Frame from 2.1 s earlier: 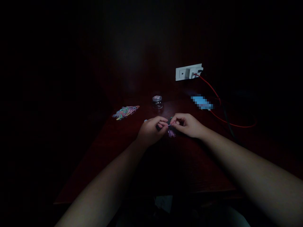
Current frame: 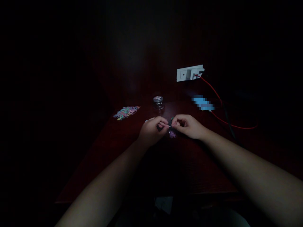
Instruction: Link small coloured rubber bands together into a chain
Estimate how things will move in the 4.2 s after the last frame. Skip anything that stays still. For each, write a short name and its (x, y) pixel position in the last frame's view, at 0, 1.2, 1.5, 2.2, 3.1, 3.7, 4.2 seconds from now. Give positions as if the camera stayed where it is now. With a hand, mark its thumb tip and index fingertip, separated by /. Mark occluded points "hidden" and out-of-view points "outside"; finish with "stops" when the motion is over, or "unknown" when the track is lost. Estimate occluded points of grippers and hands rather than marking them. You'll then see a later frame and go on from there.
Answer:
small purple band: (170, 126) (170, 134) (171, 133) (171, 134) (171, 134) hidden hidden
left hand: (167, 127)/(167, 124) (168, 136)/(170, 136) (168, 138)/(171, 137) (169, 138)/(171, 137) (168, 138)/(171, 137) (169, 136)/(170, 136) (168, 133)/(169, 134)
right hand: (171, 127)/(173, 128) (175, 127)/(172, 128) (176, 134)/(177, 134) (176, 131)/(176, 133) (175, 129)/(172, 130) stops

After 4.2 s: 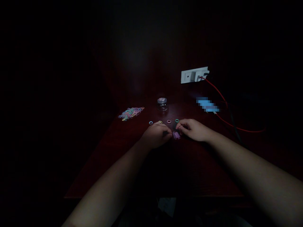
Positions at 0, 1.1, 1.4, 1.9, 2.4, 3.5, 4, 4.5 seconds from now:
small blue band: hidden hidden hidden (132, 119) (140, 119) (175, 128) stops
left hand: (172, 135)/(173, 135) (131, 122)/(127, 120) (126, 122)/(126, 121) (132, 119)/(131, 118) (140, 119)/(140, 117) (175, 128)/(175, 127) (174, 129)/(174, 126) (172, 128)/(173, 128)

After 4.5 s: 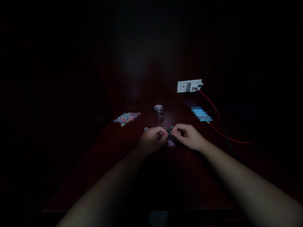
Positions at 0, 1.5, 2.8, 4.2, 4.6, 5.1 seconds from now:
small blue band: (169, 134) (166, 134) (142, 141) (143, 140) hidden hidden
left hand: (166, 135)/(167, 135) (161, 133)/(162, 133) (140, 141)/(139, 138) (145, 138)/(143, 136) (142, 138)/(143, 137) (132, 132)/(130, 130)

